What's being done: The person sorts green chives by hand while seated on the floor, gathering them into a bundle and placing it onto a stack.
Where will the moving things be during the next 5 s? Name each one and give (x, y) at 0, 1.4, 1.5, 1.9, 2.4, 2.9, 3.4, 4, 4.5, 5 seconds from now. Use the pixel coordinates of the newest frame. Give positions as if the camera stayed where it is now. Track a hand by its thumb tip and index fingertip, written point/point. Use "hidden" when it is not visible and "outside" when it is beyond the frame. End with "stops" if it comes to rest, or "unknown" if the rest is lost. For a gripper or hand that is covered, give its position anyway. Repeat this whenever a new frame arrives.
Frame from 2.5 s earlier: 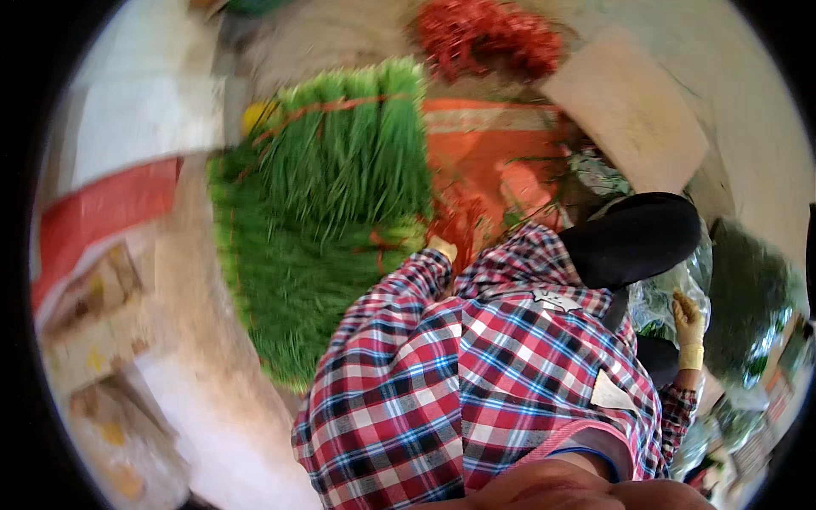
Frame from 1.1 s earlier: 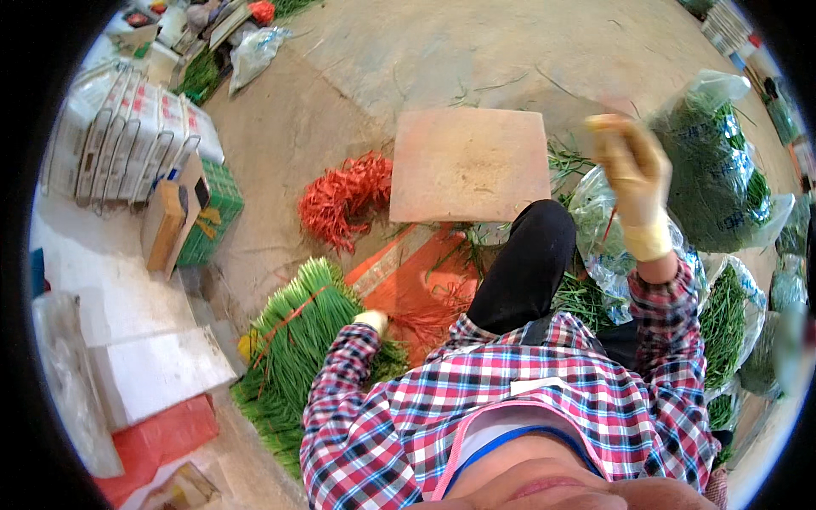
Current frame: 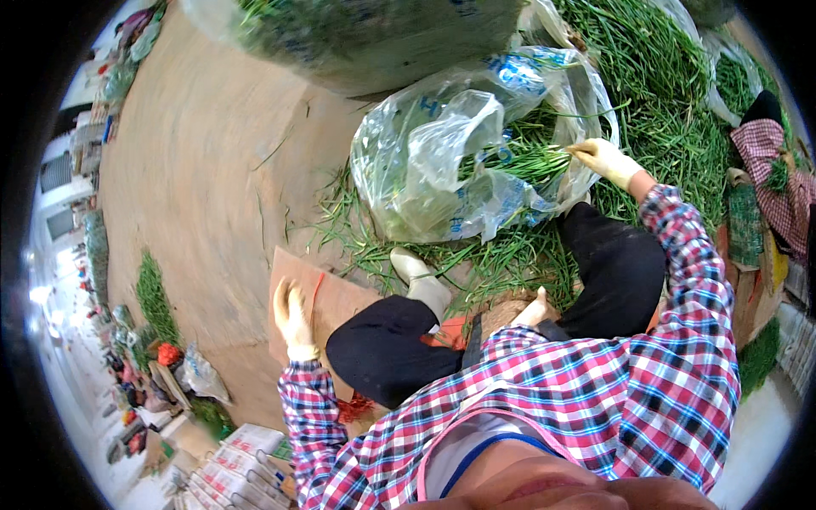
bunch of green chives: hidden hidden hidden (462, 108) (497, 113) (487, 102) (436, 83) (480, 97) (477, 96) (515, 137)
left hand: (297, 291)/(286, 280) (472, 70)/(461, 54) (488, 76)/(478, 61) (491, 87)/(478, 61) (503, 134)/(474, 94) (478, 130)/(468, 79) (451, 110)/(447, 74) (475, 121)/(470, 82) (475, 121)/(469, 83) (501, 157)/(512, 117)
right hand: (577, 155)/(570, 151) (497, 116)/(480, 104) (496, 125)/(483, 115) (505, 149)/(504, 147) (552, 93)/(552, 84) (546, 64)/(539, 58) (555, 92)/(538, 76) (485, 176)/(493, 163) (477, 171)/(470, 162) (547, 135)/(543, 125)

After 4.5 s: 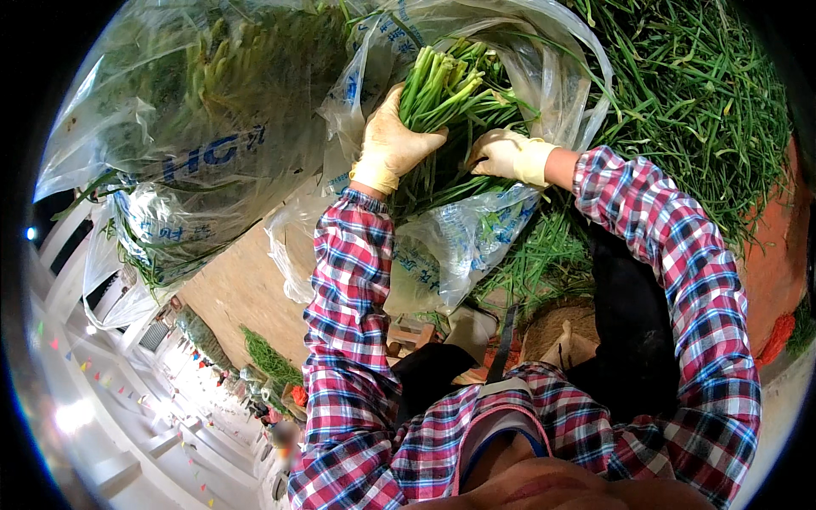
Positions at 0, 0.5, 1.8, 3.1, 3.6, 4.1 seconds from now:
bunch of green chives: (431, 102) (502, 115) (397, 186) (350, 313) (345, 259) (457, 204)
open clear plastic bag with blue print: (459, 172) (450, 147) (418, 158) stops
left hand: (443, 129)/(418, 89) (500, 141)/(489, 95) (434, 209)/(392, 158) (424, 328)/(438, 309) (445, 290)/(439, 252) (526, 251)/(503, 215)
right hand: (477, 171)/(469, 161) (539, 95)/(531, 83) (468, 242)/(401, 114) (490, 369)/(458, 402) (560, 122)/(547, 68) (492, 254)/(470, 228)

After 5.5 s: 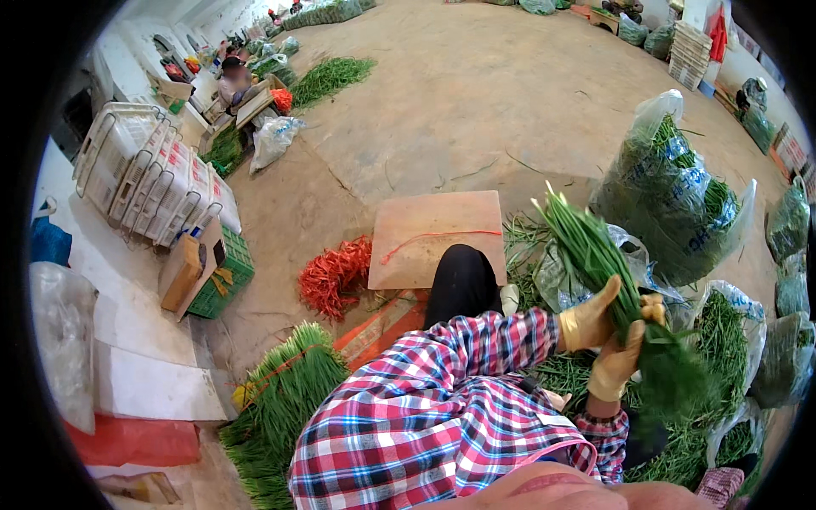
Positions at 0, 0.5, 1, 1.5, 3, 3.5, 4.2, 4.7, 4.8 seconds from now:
bunch of green chives: (612, 280) (544, 304) (537, 327) (524, 329) (518, 338) (536, 349) (525, 342) stops
left hand: (610, 275)/(651, 289) (496, 347)/(513, 334) (489, 363)/(513, 338) (485, 362)/(507, 338) (478, 354)/(494, 338) (482, 357)/(513, 334) (481, 363)/(501, 344) stops
right hand: (640, 324)/(655, 307) (609, 304)/(596, 283) (588, 336)/(598, 326) (614, 328)/(622, 321) (623, 340)/(631, 325) (579, 341)/(579, 326) (587, 332)/(583, 330) (600, 323)/(595, 320) (640, 326)/(638, 321)

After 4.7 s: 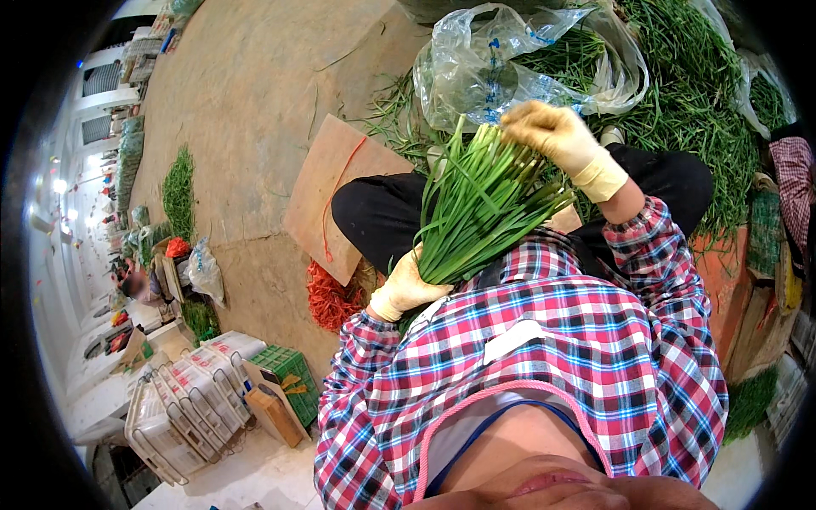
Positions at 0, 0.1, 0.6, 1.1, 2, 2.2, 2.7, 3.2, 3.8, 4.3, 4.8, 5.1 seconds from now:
bunch of green chives: (472, 217) (469, 218) (459, 211) (459, 186) (456, 203) (445, 210) (335, 214) (334, 175) (405, 188) (403, 218) (416, 217) (422, 209)
left hand: (453, 289)/(453, 246) (451, 288)/(452, 246) (453, 283)/(452, 241) (465, 285)/(471, 232) (434, 289)/(460, 249) (430, 292)/(448, 257) (350, 285)/(363, 266) (371, 258)/(376, 210) (410, 286)/(426, 258) (400, 307)/(414, 290) (414, 297)/(427, 286) (420, 298)/(434, 268)
right hand: (520, 125)/(513, 125) (573, 78)/(566, 73) (543, 128)/(530, 119) (469, 255)/(453, 219) (537, 178)/(529, 164) (559, 133)/(548, 124) (616, 102)/(608, 92) (578, 128)/(563, 117) (538, 112)/(518, 100) (550, 222)/(520, 201) (579, 131)/(567, 113) (536, 178)/(523, 161)

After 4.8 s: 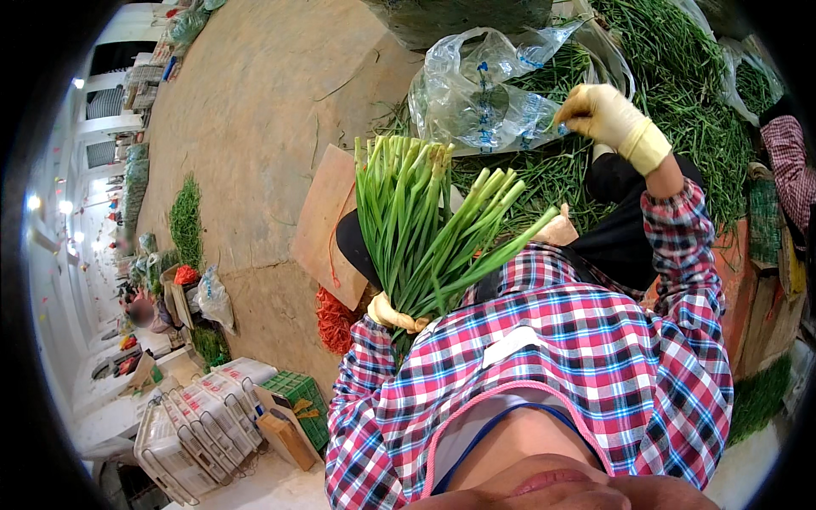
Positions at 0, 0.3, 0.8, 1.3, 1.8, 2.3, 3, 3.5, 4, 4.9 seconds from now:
bunch of green chives: (418, 240) (421, 231) (438, 211) (438, 210) (409, 208) (416, 208) (406, 209) (407, 225) (410, 232) (388, 221)
left hand: (420, 315)/(432, 305) (424, 314)/(436, 286) (445, 293)/(451, 258) (411, 276)/(408, 228) (365, 238)/(377, 200) (368, 235)/(382, 194) (354, 234)/(364, 199) (361, 230)/(365, 215) (381, 229)/(388, 214) (345, 224)/(349, 204)
right hand: (561, 144)/(548, 127) (522, 192)/(510, 178) (545, 136)/(535, 124) (531, 187)/(513, 172) (490, 188)/(501, 176) (528, 147)/(536, 148) (560, 132)/(562, 119) (531, 193)/(524, 181) (480, 231)/(477, 217) (500, 193)/(487, 175)

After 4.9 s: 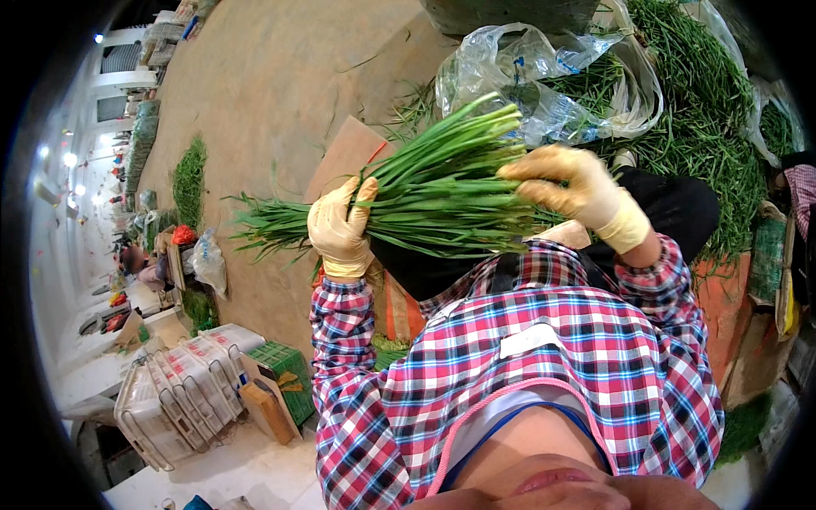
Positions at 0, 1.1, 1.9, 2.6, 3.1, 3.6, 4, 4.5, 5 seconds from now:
bunch of green chives: (408, 201) (375, 151) (516, 67) (460, 146) (439, 170) (448, 165) (480, 173) (493, 158) (283, 200)
left hand: (362, 199)/(371, 178) (388, 157)/(397, 148) (525, 187)/(490, 137) (439, 275)/(458, 246) (431, 290)/(445, 261) (433, 286)/(455, 257) (474, 272)/(477, 240) (449, 248)/(424, 194) (332, 237)/(303, 246)
right hand: (531, 189)/(520, 169) (517, 206)/(495, 116) (485, 90)/(487, 86) (533, 128)/(531, 126) (617, 95)/(605, 88) (557, 167)/(546, 140) (621, 115)/(614, 90) (598, 118)/(598, 106) (672, 133)/(661, 122)

